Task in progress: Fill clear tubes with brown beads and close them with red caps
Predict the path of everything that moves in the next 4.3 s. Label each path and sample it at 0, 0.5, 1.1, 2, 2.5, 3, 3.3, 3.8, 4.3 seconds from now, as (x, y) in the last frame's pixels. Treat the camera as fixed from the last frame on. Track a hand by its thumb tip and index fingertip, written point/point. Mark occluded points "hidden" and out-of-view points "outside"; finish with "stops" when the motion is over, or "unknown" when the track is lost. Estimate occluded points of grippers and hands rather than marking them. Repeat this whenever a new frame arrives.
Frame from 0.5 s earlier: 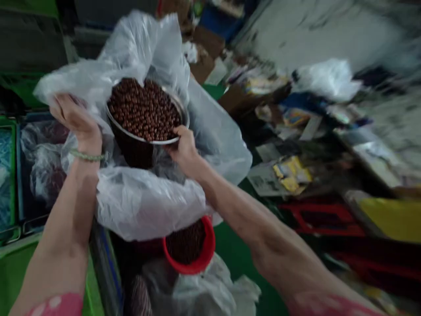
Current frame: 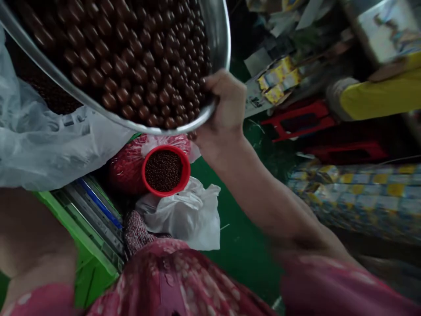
steel bowl for scooping brown beads: (128, 53) (202, 173) (190, 186) (187, 192) (184, 192) (182, 189) (181, 189) (184, 189) (191, 188)
right hand: (198, 84)/(207, 77) (223, 190)/(223, 189) (202, 196)/(201, 194) (197, 202)/(196, 202) (194, 200)/(192, 200) (191, 196)/(189, 198) (190, 197)/(189, 198) (193, 197)/(190, 199) (200, 190)/(201, 194)

